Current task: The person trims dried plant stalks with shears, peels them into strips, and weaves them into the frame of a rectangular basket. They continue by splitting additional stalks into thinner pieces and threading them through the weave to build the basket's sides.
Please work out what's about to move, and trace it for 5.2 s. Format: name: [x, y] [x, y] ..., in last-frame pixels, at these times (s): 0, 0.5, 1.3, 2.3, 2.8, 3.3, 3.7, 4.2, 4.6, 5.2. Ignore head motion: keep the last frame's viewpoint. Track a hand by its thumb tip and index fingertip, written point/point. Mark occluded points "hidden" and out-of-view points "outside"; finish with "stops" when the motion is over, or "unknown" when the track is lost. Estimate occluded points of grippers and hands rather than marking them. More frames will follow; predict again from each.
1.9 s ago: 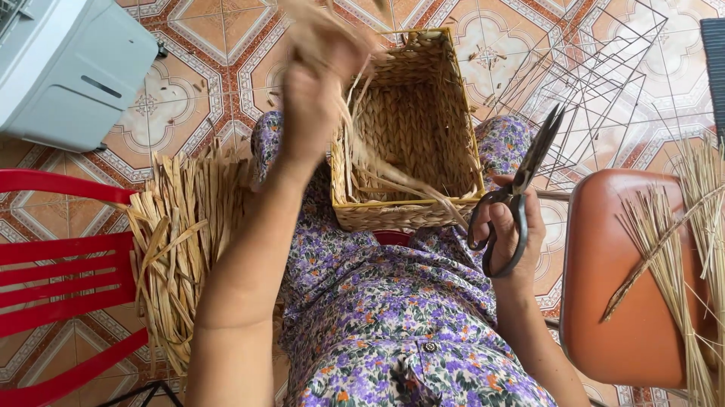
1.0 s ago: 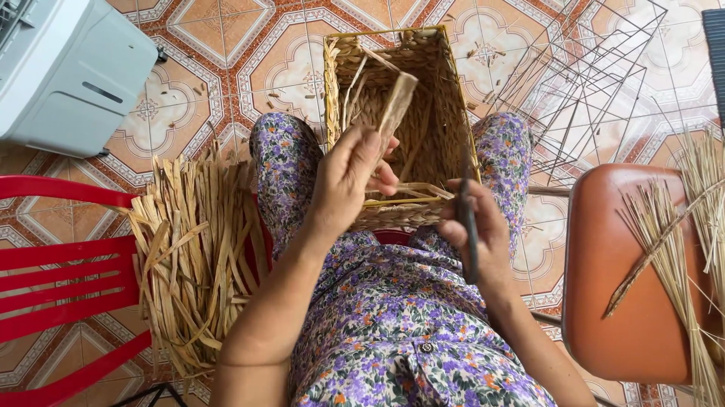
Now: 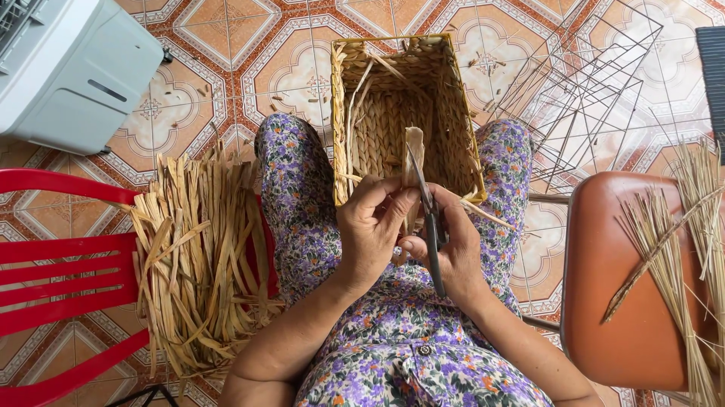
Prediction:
black metal shears: [428, 215] [434, 214] [437, 206] [440, 198] [429, 221] [427, 221] [427, 217] [440, 205] [433, 211] [422, 213]
long dried stalk strip: [412, 170] [418, 174] [415, 194] [394, 184] [403, 193] [404, 197] [407, 199] [393, 189] [400, 184] [399, 171]
left hand: [414, 194]/[412, 182] [419, 196]/[417, 194] [407, 200]/[424, 181] [387, 187]/[383, 182] [393, 198]/[395, 190] [394, 199]/[390, 196] [399, 205]/[392, 201] [388, 195]/[387, 186] [383, 187]/[389, 180] [395, 187]/[391, 180]
right hand: [401, 246]/[427, 189] [411, 241]/[425, 196] [412, 232]/[409, 200] [417, 229]/[422, 185] [413, 253]/[407, 208] [411, 252]/[409, 210] [414, 246]/[410, 213] [417, 229]/[423, 196] [407, 235]/[418, 192] [393, 239]/[425, 190]

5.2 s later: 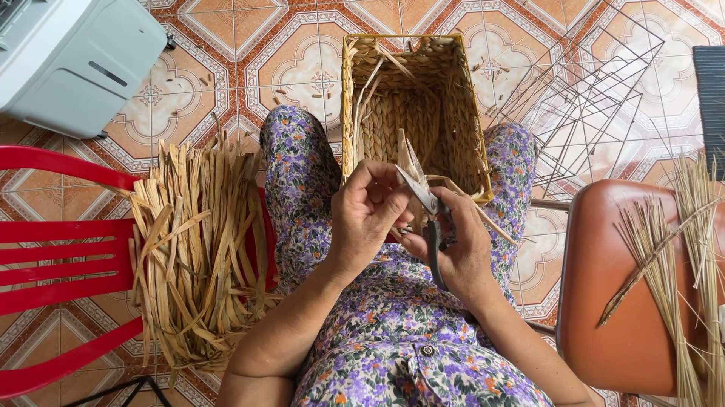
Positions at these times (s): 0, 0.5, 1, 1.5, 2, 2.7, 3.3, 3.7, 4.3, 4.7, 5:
black metal shears: [432, 215] [432, 215] [437, 217] [440, 218] [517, 213] [645, 290] stops
long dried stalk strip: [410, 172] [410, 179] [416, 186] [421, 192] [421, 208] [499, 251] [498, 205] [454, 233] [541, 267] [562, 283] [552, 282]
left hand: [406, 188]/[402, 181] [411, 191]/[404, 188] [418, 199]/[409, 197] [420, 205]/[412, 204] [423, 208]/[417, 203] [496, 259]/[497, 246] [353, 155]/[363, 163] [323, 199]/[332, 197] [410, 182]/[406, 173] [397, 156]/[386, 142] [404, 187]/[395, 164]
right hand: [400, 240]/[434, 192] [405, 245]/[430, 199] [411, 241]/[435, 196] [416, 244]/[435, 199] [489, 213]/[506, 185] [662, 284]/[681, 271] unknown

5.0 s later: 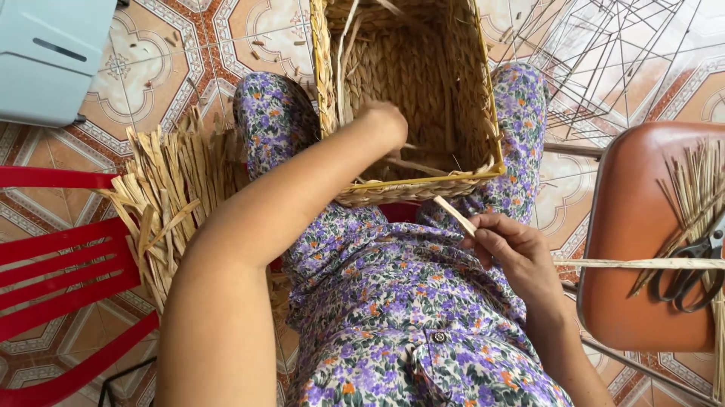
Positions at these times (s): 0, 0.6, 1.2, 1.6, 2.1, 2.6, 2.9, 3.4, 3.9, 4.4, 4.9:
rectangular woven basket: [406, 97] [406, 97] [395, 108] [391, 109] [399, 105] [394, 105] [397, 102] [394, 102] [397, 105] [398, 107] [392, 105]
long dried stalk strip: [555, 261] [536, 256] [497, 251] [490, 251] [485, 248] [507, 249] [435, 232] [431, 230] [419, 219] [422, 220] [508, 235]
left hand: [393, 164]/[381, 139] [404, 137]/[410, 108] [344, 183]/[339, 178] [346, 182]/[346, 177] [341, 184]/[338, 166] [326, 178]/[328, 171] [330, 182]/[329, 174] [326, 182]/[333, 172] [328, 184]/[329, 177] [330, 180]/[329, 176] [327, 172]/[327, 175]
right hand: [483, 231]/[471, 225] [458, 224]/[452, 226] [406, 220]/[409, 222] [405, 216]/[408, 222] [390, 205]/[397, 211] [370, 173]/[368, 162] [348, 171]/[351, 160] [346, 170]/[347, 160] [343, 171]/[346, 164] [345, 174]/[345, 167] [377, 190]/[385, 165]

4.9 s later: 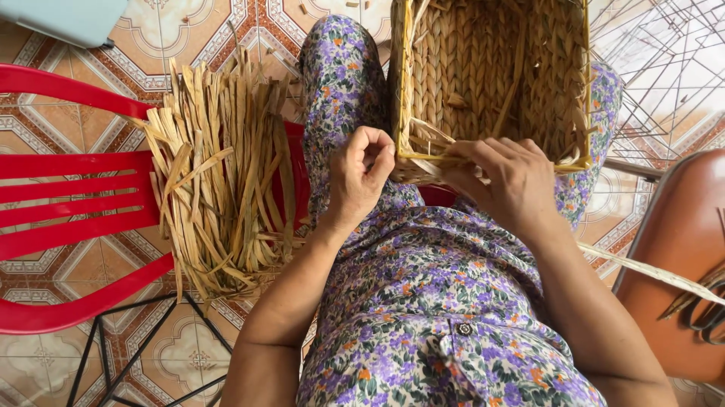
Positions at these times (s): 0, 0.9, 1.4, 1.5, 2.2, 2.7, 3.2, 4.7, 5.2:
rectangular woven basket: [491, 84] [495, 80] [491, 77] [489, 78] [493, 80] [491, 77] [497, 76] [496, 65] [497, 73]
long dried stalk strip: [583, 248] [562, 246] [556, 241] [556, 242] [554, 247] [549, 227] [571, 280] [495, 36] [489, 60]
left hand: [391, 145]/[389, 148] [398, 147]/[402, 138] [389, 142]/[391, 140] [385, 145]/[386, 143] [390, 142]/[396, 136] [367, 138]/[374, 137] [388, 146]/[392, 138] [408, 146]/[405, 136] [412, 141]/[411, 132]
right hand: [444, 174]/[458, 149] [447, 174]/[455, 166] [439, 177]/[441, 166] [438, 175]/[440, 164] [438, 185]/[439, 169] [430, 184]/[437, 167] [463, 228]/[464, 207] unknown

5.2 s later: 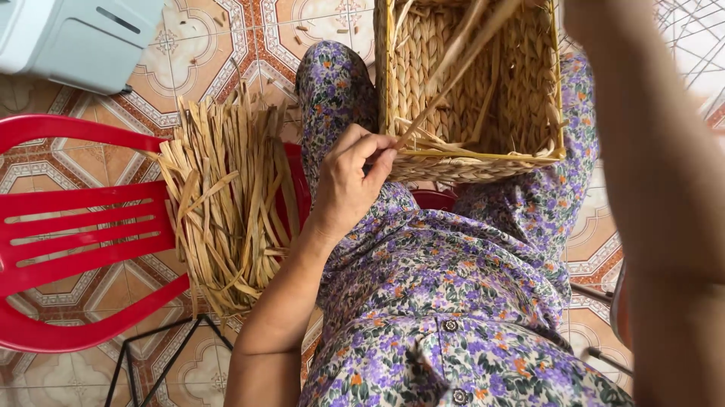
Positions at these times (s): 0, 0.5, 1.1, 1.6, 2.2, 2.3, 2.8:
long dried stalk strip: [459, 70] [448, 61] [434, 68] [424, 68] [429, 72] [430, 70] [478, 282]

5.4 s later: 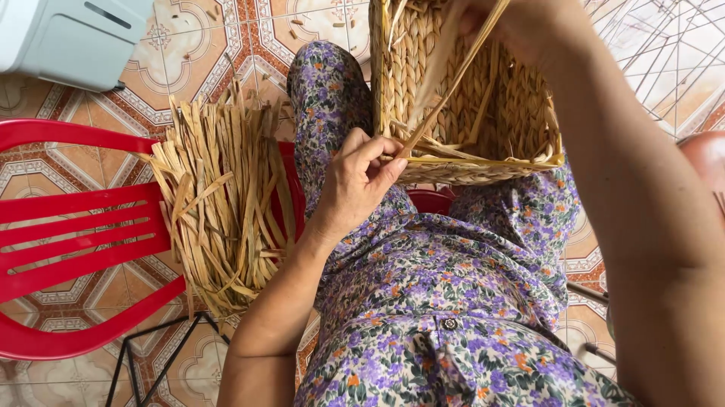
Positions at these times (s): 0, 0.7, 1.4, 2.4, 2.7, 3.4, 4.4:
long dried stalk strip: [459, 75] [434, 79] [414, 81] [402, 80] [397, 221] [420, 277] [490, 309]
left hand: [403, 160]/[399, 152] [401, 167]/[393, 154] [403, 165]/[395, 159] [397, 157]/[390, 159] [392, 154]/[385, 155] [392, 152]/[383, 153] [389, 161]/[392, 157]

